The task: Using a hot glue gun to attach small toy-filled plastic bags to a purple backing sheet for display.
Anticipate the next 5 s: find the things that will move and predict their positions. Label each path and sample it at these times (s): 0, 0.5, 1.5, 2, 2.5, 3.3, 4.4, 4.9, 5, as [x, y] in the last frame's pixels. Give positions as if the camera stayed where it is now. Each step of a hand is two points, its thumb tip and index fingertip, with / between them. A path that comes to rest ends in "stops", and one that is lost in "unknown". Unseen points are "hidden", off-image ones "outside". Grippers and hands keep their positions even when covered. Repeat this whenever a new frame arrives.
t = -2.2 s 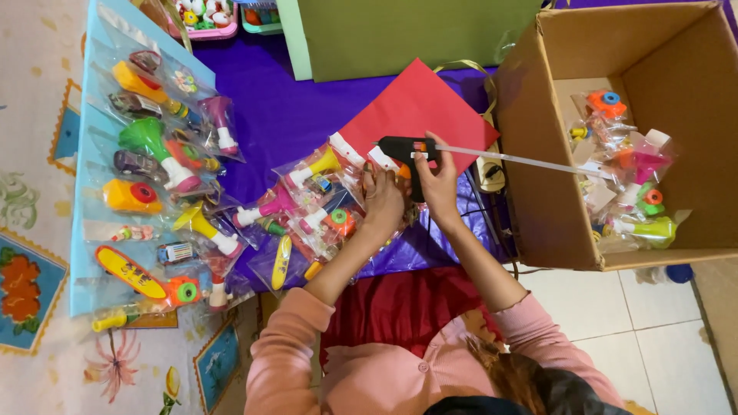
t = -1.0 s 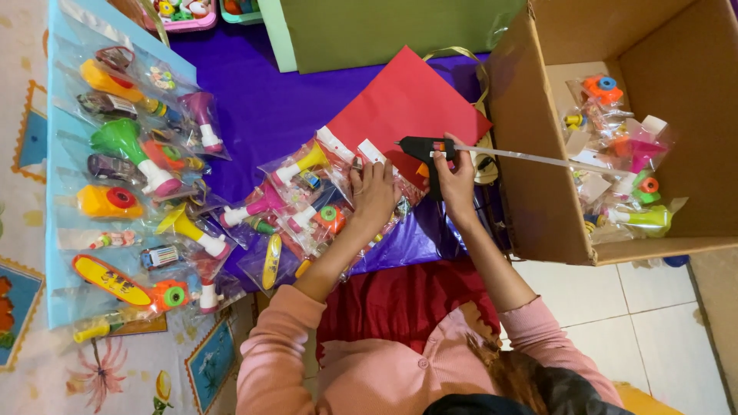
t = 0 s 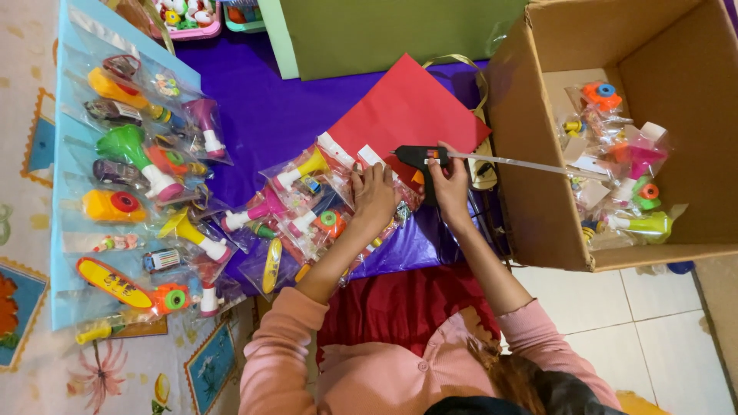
black hot glue gun: [424, 160] [411, 154] [388, 158] [387, 163] [388, 162] [437, 151] [417, 143] [421, 144] [422, 146]
left hand: [396, 189]/[386, 168] [395, 202]/[387, 182] [405, 202]/[398, 177] [404, 195]/[396, 181] [408, 197]/[396, 194] [404, 191]/[392, 172] [404, 191]/[393, 167] [390, 175]/[380, 153] [391, 177]/[380, 151]
right hand: [422, 162]/[436, 139] [419, 151]/[428, 134] [395, 155]/[401, 143] [394, 161]/[400, 143] [394, 162]/[400, 139] [435, 153]/[450, 131] [427, 143]/[427, 147] [432, 148]/[428, 153] [433, 147]/[428, 155]

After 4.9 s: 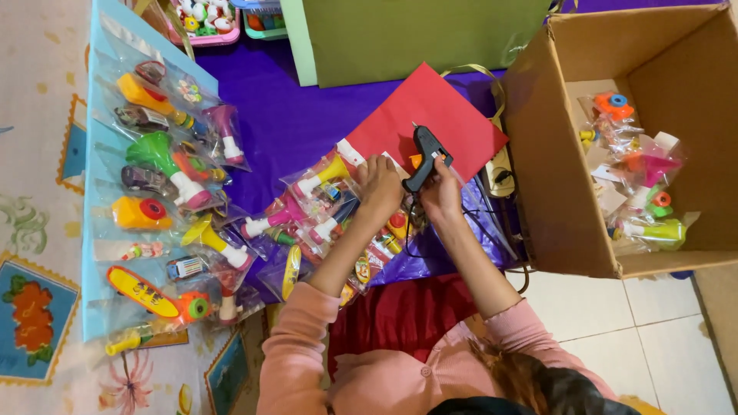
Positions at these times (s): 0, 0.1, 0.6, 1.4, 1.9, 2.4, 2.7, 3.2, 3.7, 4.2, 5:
left hand: [397, 183]/[388, 160] [398, 185]/[388, 158] [400, 191]/[387, 163] [390, 182]/[382, 157] [392, 150]/[386, 139] [393, 135]/[382, 131] [392, 140]/[382, 135] [390, 140]/[382, 136] [378, 133]/[376, 133] [292, 264]/[288, 256] [303, 295]/[304, 296]
right hand: [441, 156]/[436, 162] [441, 156]/[436, 164] [443, 167]/[441, 176] [452, 188]/[439, 185] [447, 188]/[440, 174] [448, 194]/[441, 179] [446, 197]/[440, 183] [445, 199]/[439, 186] [446, 200]/[442, 188] [445, 206]/[443, 190] [451, 208]/[439, 195]

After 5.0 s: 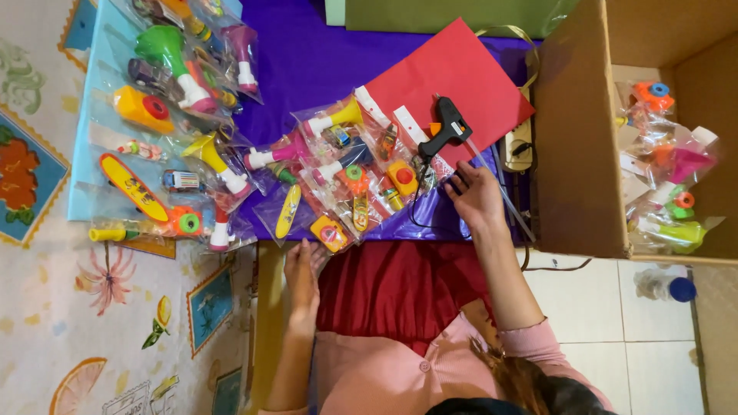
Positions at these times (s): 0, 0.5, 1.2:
left hand: [304, 238]/[305, 241] [313, 236]/[315, 237] [378, 248]/[391, 251]

